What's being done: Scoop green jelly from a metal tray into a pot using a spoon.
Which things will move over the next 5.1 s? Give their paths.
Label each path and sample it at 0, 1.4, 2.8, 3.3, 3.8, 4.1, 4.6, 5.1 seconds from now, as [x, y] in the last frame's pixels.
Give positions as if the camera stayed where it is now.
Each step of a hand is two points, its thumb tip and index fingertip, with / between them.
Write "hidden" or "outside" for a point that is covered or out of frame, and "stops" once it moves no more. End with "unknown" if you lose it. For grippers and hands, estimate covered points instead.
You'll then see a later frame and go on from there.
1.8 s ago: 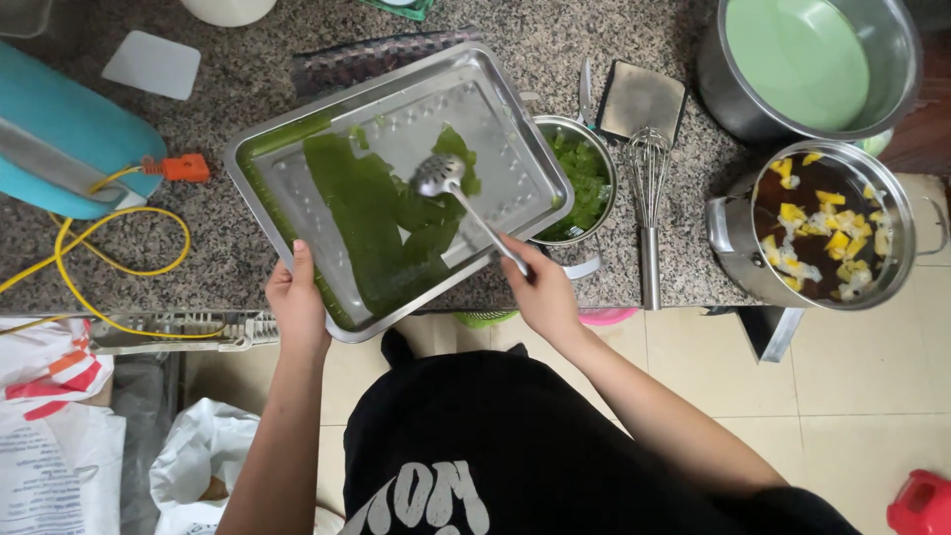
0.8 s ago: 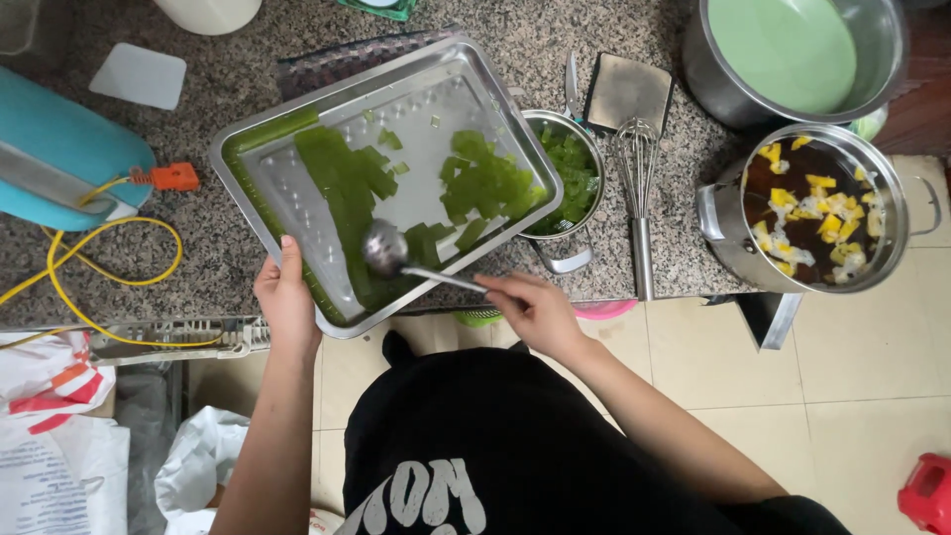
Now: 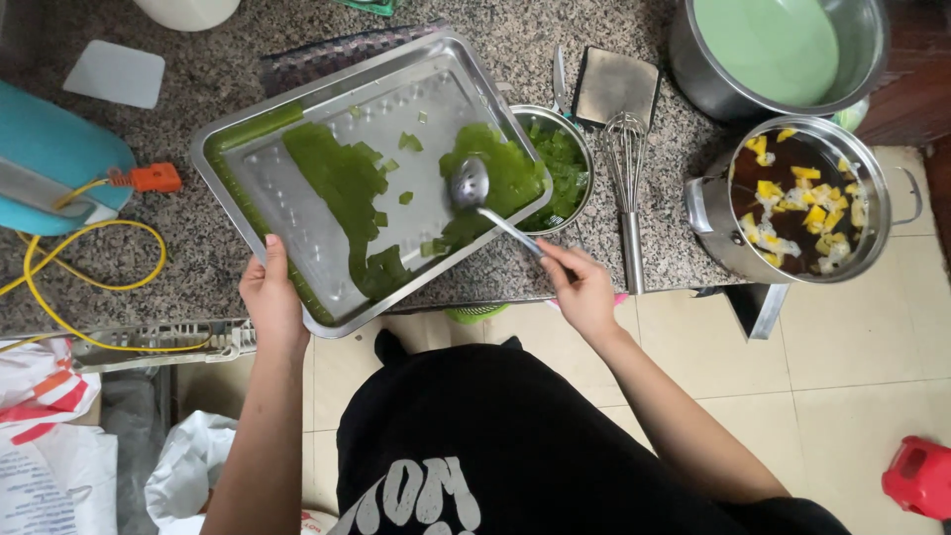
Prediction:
rectangular metal tray: [371, 180] [345, 178] [337, 180] [338, 184] [341, 180] [341, 178] [339, 176] [330, 173]
slotted metal spoon: [493, 217] [496, 205] [602, 200] [558, 222] [566, 198] [487, 181] [449, 204] [509, 197]
left hand: [271, 239]/[293, 239] [239, 242]/[262, 240] [235, 245]/[254, 237] [236, 249]/[255, 242] [237, 246]/[258, 241] [238, 245]/[262, 247] [235, 240]/[261, 246] [238, 237]/[259, 242]
right hand: [544, 264]/[539, 243] [551, 258]/[538, 237] [636, 258]/[625, 230] [598, 259]/[577, 229] [596, 250]/[589, 225] [530, 242]/[520, 216] [503, 252]/[493, 230] [553, 249]/[545, 228]

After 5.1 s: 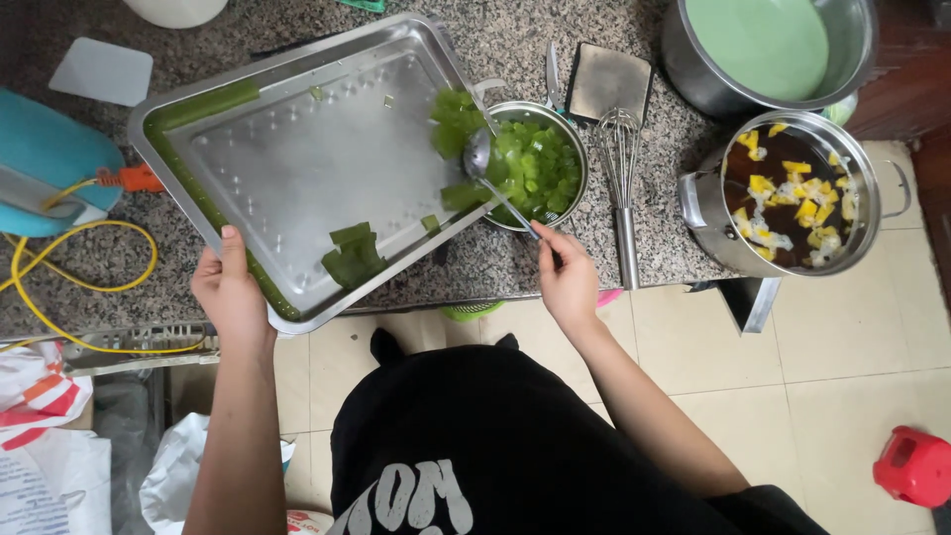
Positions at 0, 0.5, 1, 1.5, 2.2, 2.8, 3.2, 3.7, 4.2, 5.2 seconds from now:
rectangular metal tray: [319, 169] [330, 165] [330, 163] [333, 159] [333, 153] [329, 156] [321, 144] [341, 145] [348, 153] [331, 152]
slotted metal spoon: [499, 193] [481, 222] [527, 210] [492, 172] [491, 230] [569, 207] [520, 174] [383, 140] [298, 115] [228, 136]
left hand: [226, 233]/[248, 238] [233, 227]/[254, 233] [237, 222]/[257, 225] [238, 222]/[257, 227] [234, 215]/[255, 221] [232, 217]/[251, 221] [231, 206]/[245, 206] [225, 195]/[258, 206] [212, 217]/[266, 216] [197, 214]/[253, 212]
right hand: [543, 246]/[535, 225] [536, 270]/[526, 249] [576, 262]/[568, 238] [517, 226]/[517, 202] [528, 279]/[522, 259] [583, 266]/[584, 243] [528, 252]/[533, 231] [424, 210]/[415, 175] [346, 183]/[336, 157] [287, 211]/[275, 178]

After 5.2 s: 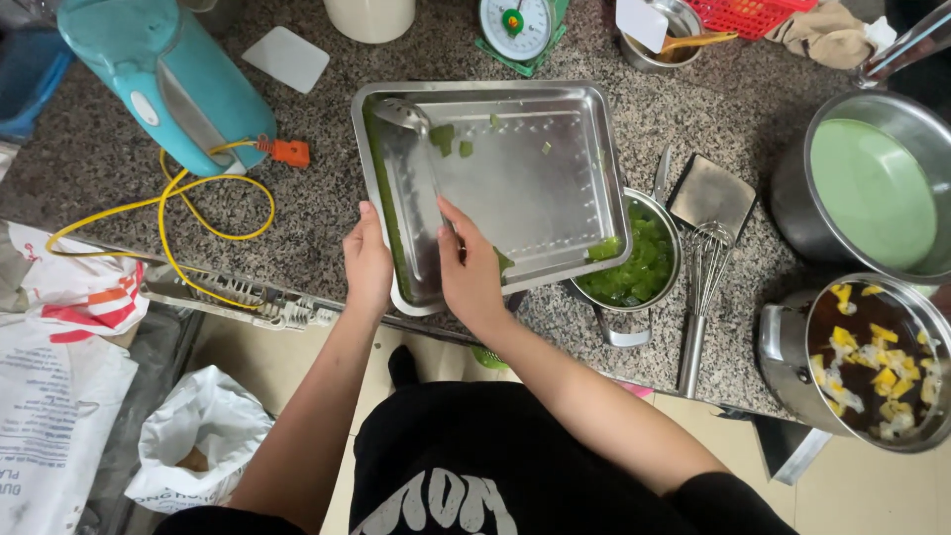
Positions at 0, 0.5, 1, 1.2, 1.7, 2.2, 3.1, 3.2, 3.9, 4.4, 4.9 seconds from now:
rectangular metal tray: [490, 192] [491, 189] [495, 190] [493, 190] [497, 197] [499, 197] [499, 194] [502, 192] [508, 186] [549, 129] [617, 141]
slotted metal spoon: [425, 155] [452, 164] [441, 187] [448, 182] [475, 266] [465, 304] [552, 295] [582, 294] [583, 291] [669, 308] [657, 307]
left hand: [363, 206]/[403, 218] [368, 202]/[405, 219] [369, 202]/[405, 217] [367, 203]/[404, 217] [370, 203]/[405, 212] [371, 201]/[405, 209] [405, 206]/[414, 205] [409, 208]/[417, 205] [425, 201]/[434, 196] [464, 155]/[460, 158] [519, 157]/[522, 139]
right hand: [444, 232]/[443, 200] [472, 240]/[470, 211] [471, 258]/[467, 228] [478, 253]/[474, 225] [516, 328]/[517, 295] [525, 349]/[520, 320] [596, 351]/[593, 330] [616, 353]/[615, 332] [626, 363]/[620, 337] [679, 369]/[683, 345] [655, 353]/[665, 332]

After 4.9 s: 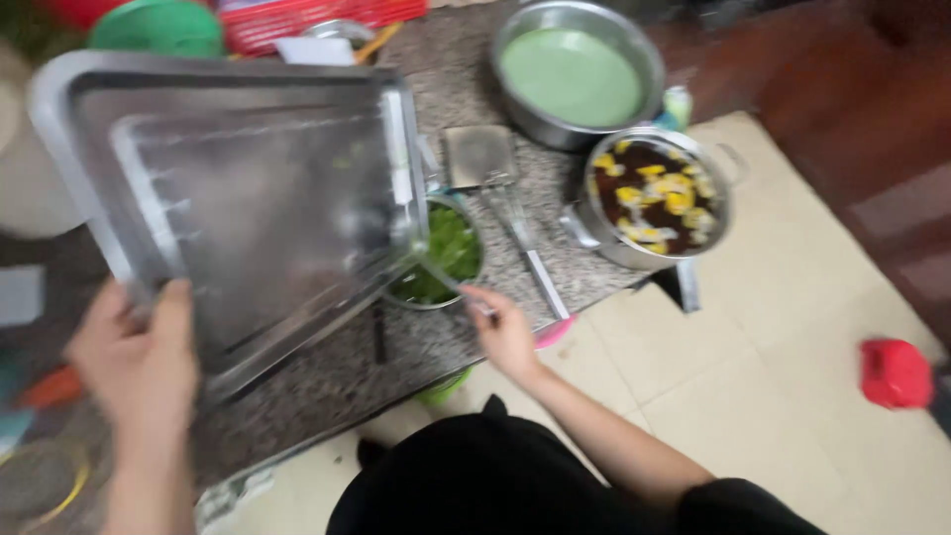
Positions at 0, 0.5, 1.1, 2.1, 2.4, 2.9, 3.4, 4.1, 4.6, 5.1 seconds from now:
rectangular metal tray: [253, 208] [245, 226] [272, 220] [269, 210] [270, 211] [256, 214] [230, 209] [190, 236] [173, 263] [135, 302]
slotted metal spoon: [443, 275] [379, 215] [435, 199] [436, 253] [439, 231] [411, 269] [429, 254] [430, 272] [445, 251] [455, 249]
left hand: [175, 289]/[164, 273] [158, 318]/[131, 280] [165, 318]/[132, 273] [153, 310]/[123, 277] [153, 309]/[125, 272] [138, 315]/[107, 277] [116, 317]/[78, 277] [86, 337]/[38, 294] [75, 357]/[46, 326] [68, 424]/[15, 394]
right hand: [472, 307]/[464, 287] [425, 276]/[417, 255] [458, 258]/[456, 236] [462, 302]/[458, 285] [472, 284]/[464, 267] [453, 309]/[444, 294] [473, 302]/[464, 287] [477, 308]/[467, 292] [480, 301]/[475, 287] [481, 295]/[476, 276]

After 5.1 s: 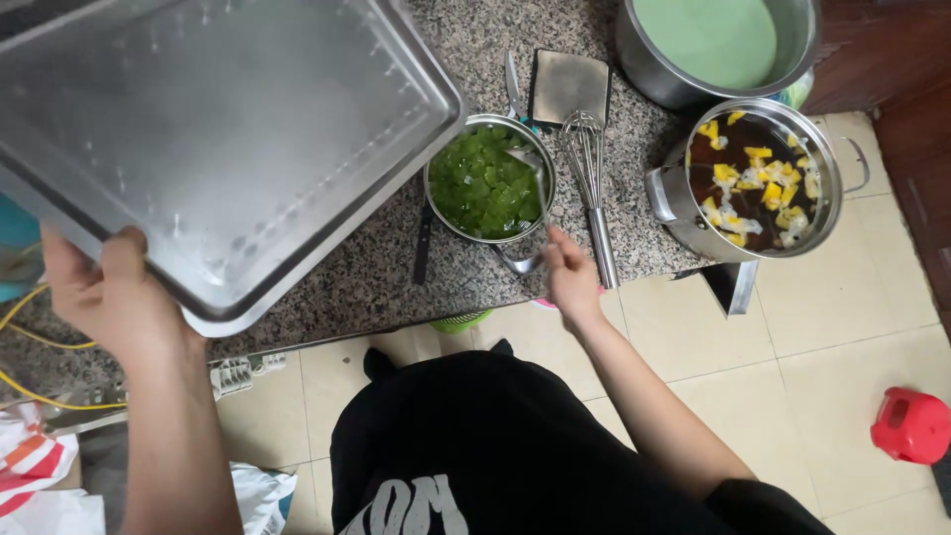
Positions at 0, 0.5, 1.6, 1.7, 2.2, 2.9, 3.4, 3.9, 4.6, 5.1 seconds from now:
rectangular metal tray: [223, 134] [209, 152] [215, 161] [217, 162] [219, 167] [217, 165] [229, 160] [223, 164] stops
slotted metal spoon: [538, 190] [527, 173] [521, 200] [522, 207] [552, 157] [549, 207] [543, 209] [546, 204] [505, 225] [507, 221]
left hand: [134, 239]/[89, 189] [140, 260]/[96, 218] [162, 277]/[113, 233] [164, 279]/[113, 233] [164, 277]/[114, 238] [164, 284]/[113, 245] [172, 271]/[119, 231] [168, 280]/[114, 238] stops
right hand: [549, 248]/[548, 226] [545, 228]/[540, 207] [558, 247]/[547, 228] [556, 247]/[544, 229] [576, 200]/[572, 181] [564, 223]/[559, 222] [575, 232]/[564, 221] [569, 230]/[557, 213] [550, 259]/[542, 237] [550, 255]/[543, 236]

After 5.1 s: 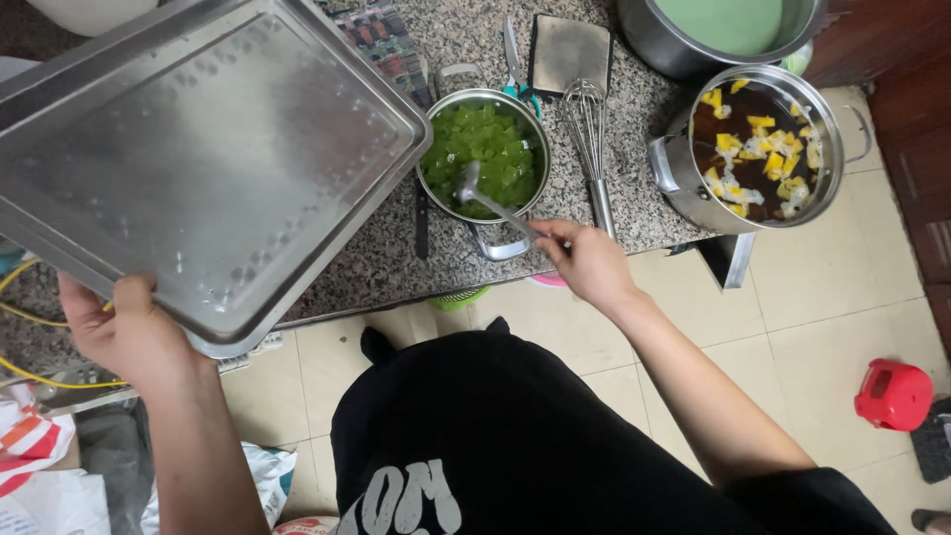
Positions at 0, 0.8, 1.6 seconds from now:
slotted metal spoon: [498, 210] [556, 207] [534, 170]
right hand: [541, 243]/[534, 224] [595, 247]/[590, 230] [556, 220]/[555, 201]

